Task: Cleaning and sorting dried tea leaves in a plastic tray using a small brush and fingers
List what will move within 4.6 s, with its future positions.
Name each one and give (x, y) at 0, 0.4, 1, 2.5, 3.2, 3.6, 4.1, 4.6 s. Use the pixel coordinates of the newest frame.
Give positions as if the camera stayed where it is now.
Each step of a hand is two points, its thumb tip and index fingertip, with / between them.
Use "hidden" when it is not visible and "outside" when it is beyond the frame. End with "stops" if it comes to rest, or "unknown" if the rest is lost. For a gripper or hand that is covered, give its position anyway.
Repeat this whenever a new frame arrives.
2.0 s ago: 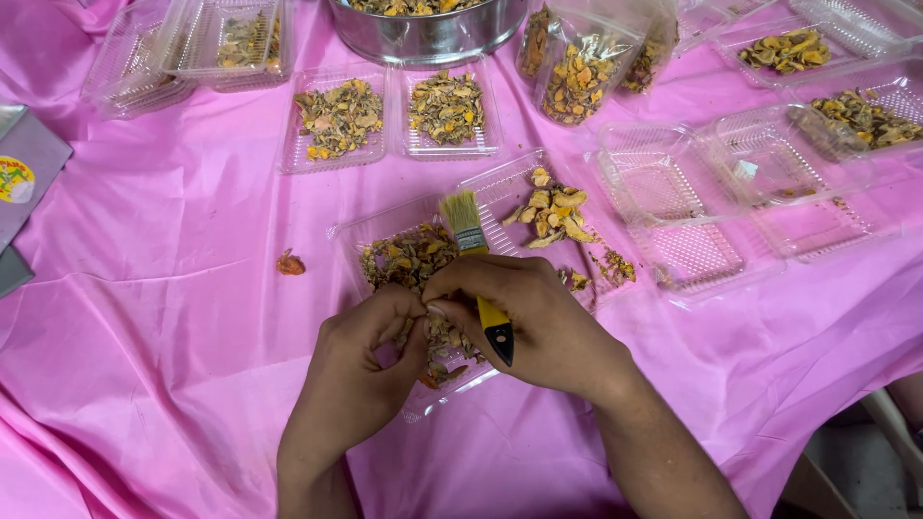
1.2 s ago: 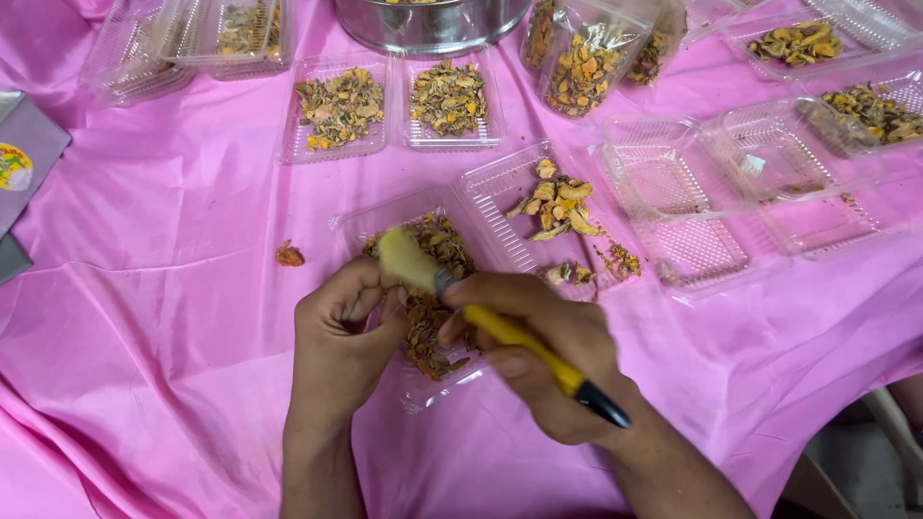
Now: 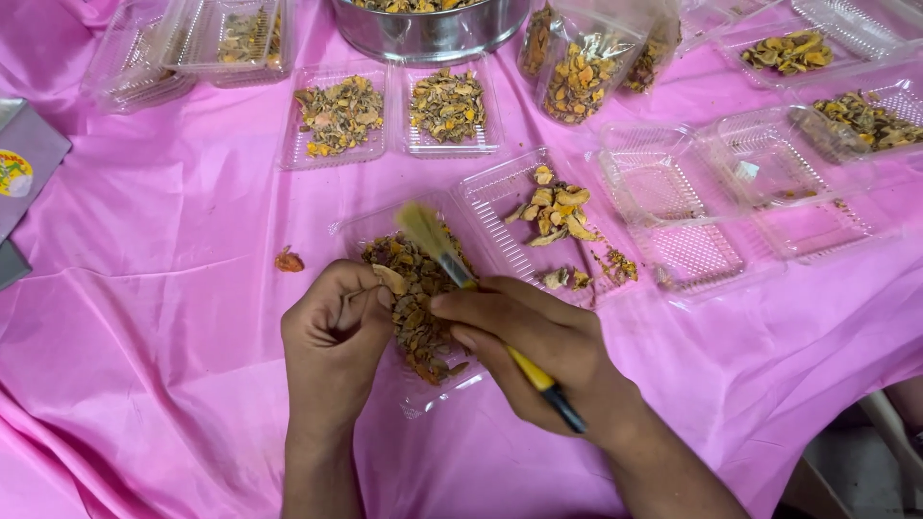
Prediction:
small brush with yellow and black handle: (490, 316) (464, 299) (487, 303) (533, 321) (582, 195) (493, 228) (457, 240) (462, 269)
left hand: (389, 295)/(391, 300) (412, 312)/(410, 324) (433, 322)/(439, 323) (388, 291)/(387, 305) (393, 293)/(403, 276) (369, 303)/(387, 279) (367, 304)/(386, 278) (416, 299)/(425, 288)
right hand: (467, 327)/(445, 298) (437, 328)/(421, 306) (447, 316)/(438, 297) (487, 316)/(463, 295) (546, 196)/(530, 198) (459, 264)/(441, 250) (444, 282)/(425, 271) (422, 280)/(417, 279)

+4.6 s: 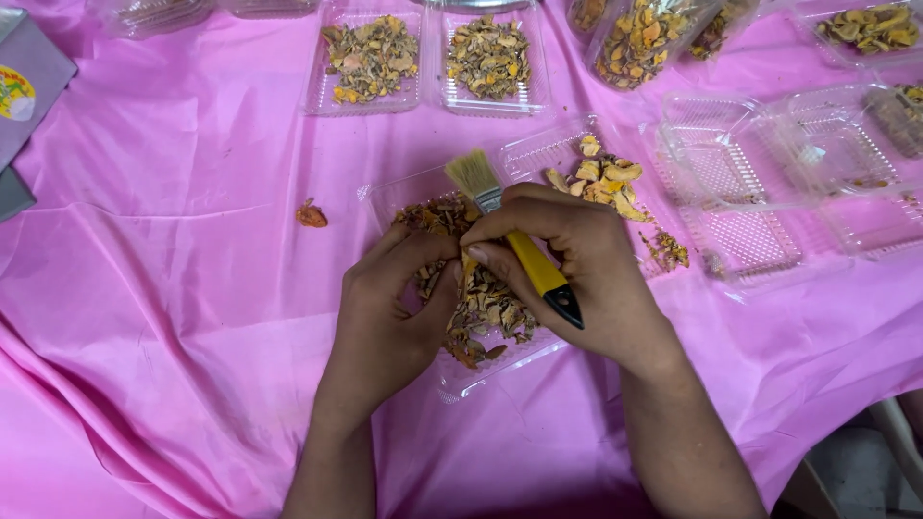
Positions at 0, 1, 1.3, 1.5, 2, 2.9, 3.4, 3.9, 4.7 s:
small brush with yellow and black handle: (516, 239) (563, 314) (495, 279) (466, 295) (522, 254) (552, 241) (530, 268) (526, 270) (511, 273)
brown pointed dried leaf piece: (469, 264) hidden hidden hidden hidden hidden (343, 189) stops
yellow-orange dried leaf piece: hidden hidden hidden hidden (467, 258) (500, 252) (480, 286) (481, 286) (468, 266)
left hand: (454, 267)/(466, 257) (424, 254)/(429, 262) (406, 249)/(416, 256) (404, 247)/(417, 253) (464, 281)/(464, 279) (396, 246)/(395, 231) (466, 285)/(482, 275) (471, 294)/(482, 294) (464, 297)/(461, 301)
right hand: (470, 248)/(465, 246) (539, 294)/(523, 263) (480, 318)/(452, 306) (457, 347)/(469, 356) (492, 271)/(481, 248) (513, 249)/(501, 229) (491, 280)/(477, 261) (489, 284)/(482, 264) (477, 287)/(487, 268)

